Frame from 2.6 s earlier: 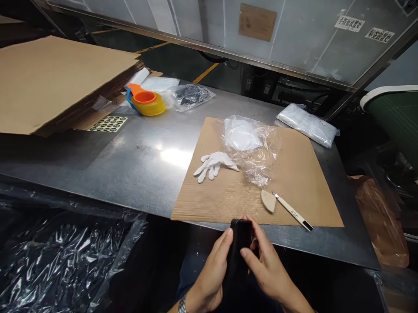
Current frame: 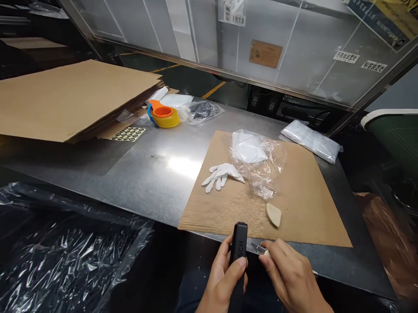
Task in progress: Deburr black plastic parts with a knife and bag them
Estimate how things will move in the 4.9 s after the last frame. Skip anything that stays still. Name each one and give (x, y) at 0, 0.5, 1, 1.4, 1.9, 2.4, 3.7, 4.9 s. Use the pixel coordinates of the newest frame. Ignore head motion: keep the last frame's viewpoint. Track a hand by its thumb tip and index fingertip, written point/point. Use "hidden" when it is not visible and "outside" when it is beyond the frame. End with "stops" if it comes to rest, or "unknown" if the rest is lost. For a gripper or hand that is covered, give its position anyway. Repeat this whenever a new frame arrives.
black plastic housing: (238, 263) (240, 263) (241, 265) (241, 265) (242, 266) (242, 266) (242, 264) (235, 254)
cream-handled knife: (276, 257) (279, 260) (279, 260) (280, 258) (281, 256) (282, 253) (273, 250) (283, 229)
left hand: (243, 255)/(239, 234) (245, 258)/(241, 235) (246, 259)/(242, 235) (247, 260)/(243, 237) (248, 263)/(246, 237) (247, 264)/(246, 238) (247, 262)/(244, 237) (239, 251)/(232, 229)
right hand: (265, 257)/(260, 251) (266, 256)/(260, 251) (267, 256)/(261, 252) (267, 254)/(261, 250) (268, 253)/(261, 247) (269, 249)/(263, 244) (256, 244)/(258, 257) (275, 224)/(275, 226)

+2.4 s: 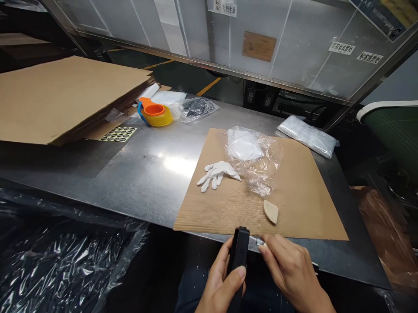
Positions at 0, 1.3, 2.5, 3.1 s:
black plastic housing: (238, 265) (238, 264) (231, 253) (231, 243)
cream-handled knife: (278, 250) (269, 248) (280, 226) (298, 220)
left hand: (243, 263)/(242, 236) (243, 261)/(240, 235) (235, 251)/(228, 228) (231, 238)/(230, 221)
right hand: (265, 247)/(259, 242) (252, 242)/(255, 255) (271, 221)/(272, 223) (285, 214)/(287, 205)

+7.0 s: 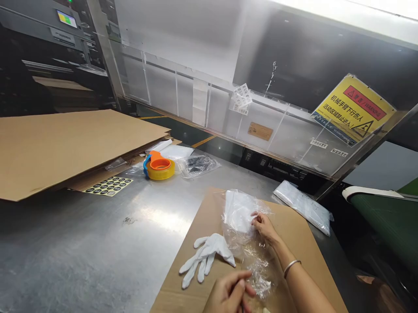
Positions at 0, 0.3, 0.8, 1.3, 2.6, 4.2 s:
black plastic housing: hidden (231, 297) (231, 297) (231, 297) (231, 297) outside
small clear plastic bag: hidden hidden hidden hidden (259, 246) outside
right hand: (248, 220)/(248, 216) (243, 228)/(243, 224) (250, 225)/(248, 223) (251, 224)/(250, 223) (265, 245)/(263, 249) outside

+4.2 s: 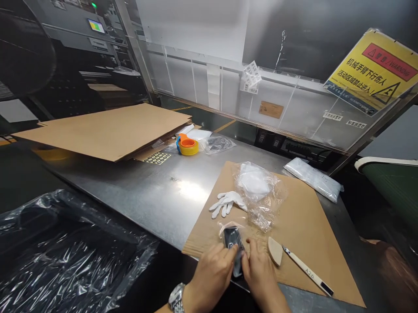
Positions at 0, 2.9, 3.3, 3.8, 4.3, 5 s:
black plastic housing: hidden outside outside (303, 217) (284, 251) (250, 312)
beige wedge-shaped pad: (275, 251) (275, 251) (275, 251) (275, 251) (273, 249) (267, 306)
right hand: (247, 253)/(244, 246) outside outside (306, 237)/(304, 219) (278, 256)/(274, 242) outside/(260, 281)

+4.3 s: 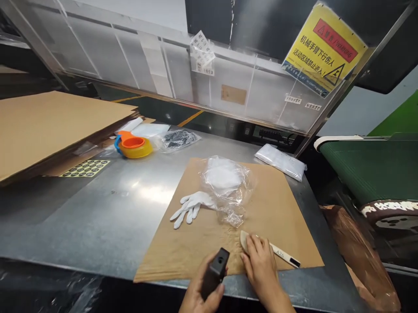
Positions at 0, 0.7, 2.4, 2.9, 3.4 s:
black plastic housing: (246, 255) outside outside outside outside
beige wedge-shaped pad: (246, 242) outside (208, 305) outside outside
right hand: (249, 251)/(245, 237) outside/(213, 307) (221, 310)/(205, 286) outside outside

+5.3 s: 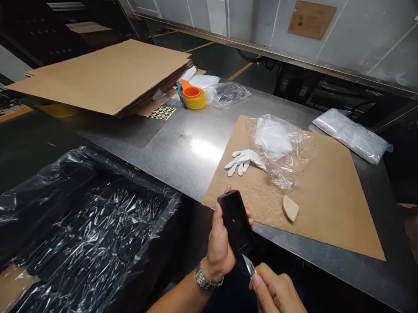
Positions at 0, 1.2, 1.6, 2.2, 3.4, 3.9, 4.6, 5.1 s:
black plastic housing: (236, 223) (233, 225) (227, 224) (227, 224) (237, 227) (239, 227) (243, 227) (243, 224)
cream-handled knife: hidden hidden (252, 278) (251, 275) (280, 276) (281, 273) (273, 269) (298, 252)
left hand: (220, 202)/(229, 188) (213, 208)/(221, 190) (205, 212)/(210, 190) (207, 214)/(212, 192) (224, 205)/(231, 191) (230, 203)/(234, 193) (233, 207)/(239, 195) (236, 200)/(245, 193)

